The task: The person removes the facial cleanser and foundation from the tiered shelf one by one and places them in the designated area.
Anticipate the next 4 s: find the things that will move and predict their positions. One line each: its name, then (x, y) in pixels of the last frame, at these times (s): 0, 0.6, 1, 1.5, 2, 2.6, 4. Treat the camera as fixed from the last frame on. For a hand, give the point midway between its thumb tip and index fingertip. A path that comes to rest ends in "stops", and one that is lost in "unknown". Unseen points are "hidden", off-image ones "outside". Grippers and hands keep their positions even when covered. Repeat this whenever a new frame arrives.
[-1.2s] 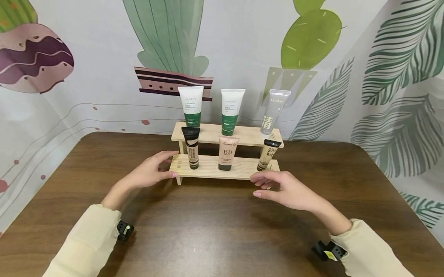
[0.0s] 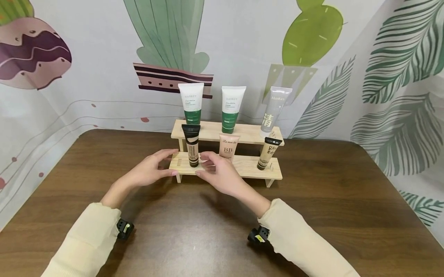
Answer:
beige concealer tube with black ends: (192, 145) (192, 145) (191, 146) (192, 152) (206, 162) (250, 169) (299, 157)
right hand: (198, 164) (193, 155) (192, 155) (191, 163) (207, 178) (249, 183) (300, 167)

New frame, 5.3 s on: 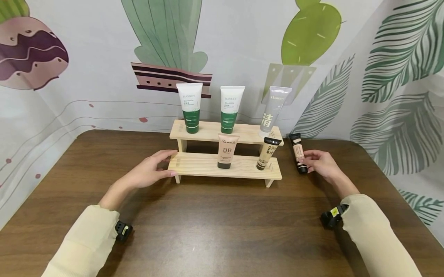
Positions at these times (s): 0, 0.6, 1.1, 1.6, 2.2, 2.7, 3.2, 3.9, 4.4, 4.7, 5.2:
right hand: (303, 157) (305, 158) (304, 158) (304, 162) (307, 162) (310, 163) (297, 167) (262, 177) (240, 171) (233, 165) (226, 161)

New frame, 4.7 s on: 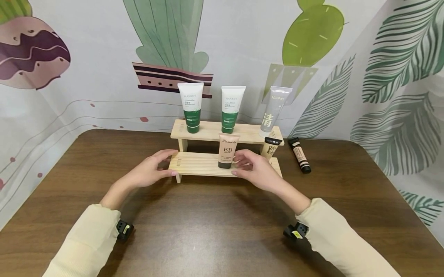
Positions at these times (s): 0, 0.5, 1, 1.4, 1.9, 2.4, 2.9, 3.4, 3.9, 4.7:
pink BB cream tube: (227, 151) (227, 151) (227, 151) (227, 153) (234, 159) (254, 163) (285, 164) (314, 155) (324, 152) (320, 156)
right hand: (233, 165) (227, 161) (227, 159) (226, 161) (232, 169) (254, 174) (283, 174) (313, 166) (327, 162) (326, 162)

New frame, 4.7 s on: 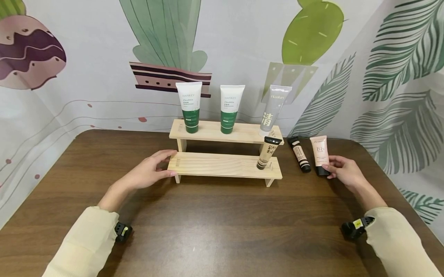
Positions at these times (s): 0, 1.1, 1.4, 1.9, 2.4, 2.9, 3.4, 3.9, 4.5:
right hand: (326, 162) (324, 165) (322, 164) (321, 162) (320, 162) (323, 162) (327, 158) (310, 155) (282, 160)

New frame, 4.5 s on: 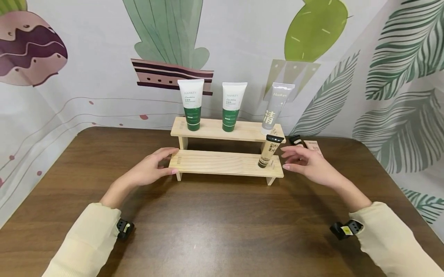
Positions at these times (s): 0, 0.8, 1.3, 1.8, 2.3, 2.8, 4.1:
yellowish foundation tube with black lettering: (269, 151) (269, 151) (269, 151) (270, 151) (276, 151) (289, 150) (325, 150)
right hand: (283, 159) (269, 164) (265, 160) (267, 161) (273, 161) (287, 162) (328, 161)

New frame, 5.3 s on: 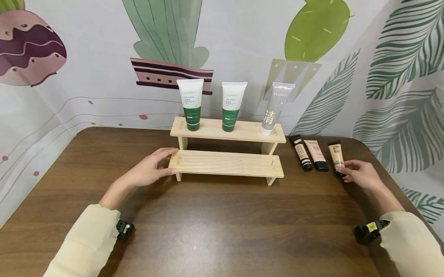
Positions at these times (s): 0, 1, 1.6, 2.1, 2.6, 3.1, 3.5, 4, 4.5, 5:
right hand: (341, 167) (341, 166) (337, 163) (337, 162) (342, 161) (340, 157) (325, 154) (302, 154) (284, 155) (265, 152)

